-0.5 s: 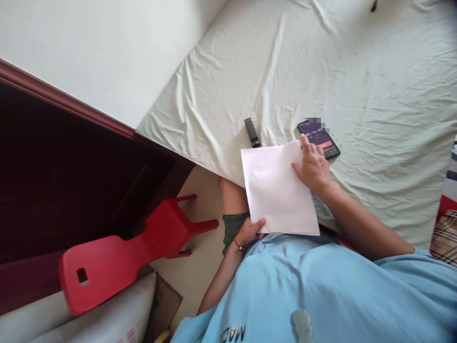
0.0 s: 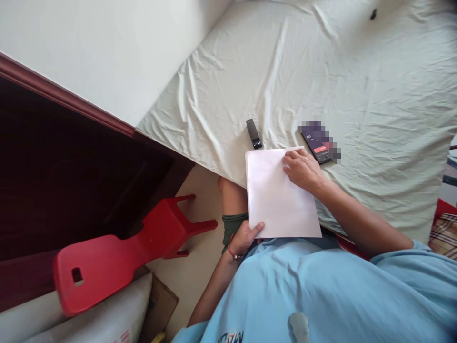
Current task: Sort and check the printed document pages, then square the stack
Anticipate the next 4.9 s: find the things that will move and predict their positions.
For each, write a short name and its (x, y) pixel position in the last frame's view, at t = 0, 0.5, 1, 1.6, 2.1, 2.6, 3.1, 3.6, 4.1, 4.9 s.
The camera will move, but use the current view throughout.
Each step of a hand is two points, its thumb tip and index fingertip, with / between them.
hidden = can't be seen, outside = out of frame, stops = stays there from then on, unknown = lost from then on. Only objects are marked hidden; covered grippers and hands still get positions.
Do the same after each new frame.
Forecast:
stack of white printed pages: (282, 193) (281, 192) (282, 191) (283, 193) (285, 195) (288, 194) (283, 191) (281, 189) (278, 186) (277, 184)
left hand: (265, 223)/(265, 229) (254, 198)/(256, 201) (257, 194)/(262, 198) (257, 196)/(264, 196) (257, 196)/(264, 199) (256, 189)/(263, 192) (251, 186)/(259, 191) (250, 183)/(258, 190) stops
right hand: (285, 167)/(283, 166) (307, 170)/(309, 169) (301, 166)/(300, 152) (265, 155)/(264, 155) (261, 152)/(262, 154) (268, 141)/(267, 145) (246, 125)/(245, 119) (244, 126)/(247, 121) (261, 148)/(255, 150) (265, 151)/(244, 143)

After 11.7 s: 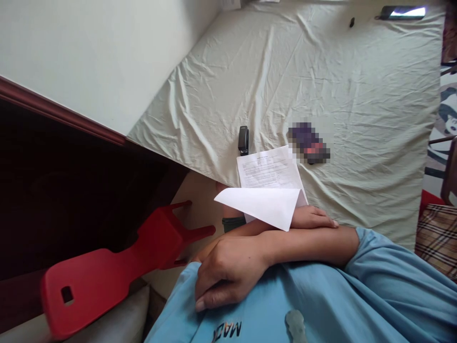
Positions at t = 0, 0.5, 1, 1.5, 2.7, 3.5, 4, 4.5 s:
stack of white printed pages: (270, 186) (269, 188) (273, 194) (264, 198) (264, 190) (273, 187) (273, 194) (270, 190)
right hand: (197, 324)/(207, 310) (286, 202)/(281, 209) (299, 175)/(301, 174) (283, 181)/(293, 186) (285, 174)/(292, 179) (298, 163)/(299, 167) (291, 170)/(293, 164) (294, 168)/(304, 173)

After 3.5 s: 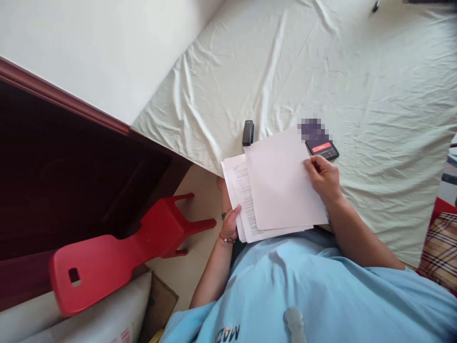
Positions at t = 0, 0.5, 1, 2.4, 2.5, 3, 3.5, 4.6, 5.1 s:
left hand: (240, 206)/(245, 202) (246, 208)/(248, 205) (236, 207)/(240, 204) (238, 211)/(240, 207) (239, 210)/(241, 206) (232, 209)/(238, 206) (233, 211)/(237, 206) (238, 211)/(239, 206) (237, 212)/(239, 206)
right hand: (304, 162)/(305, 167) (296, 170)/(298, 163) (299, 167)/(310, 174) (286, 177)/(294, 180) (286, 178)/(294, 179) (295, 169)/(294, 166) (294, 170)/(293, 166) (292, 171)/(291, 168) (291, 172)/(290, 170)

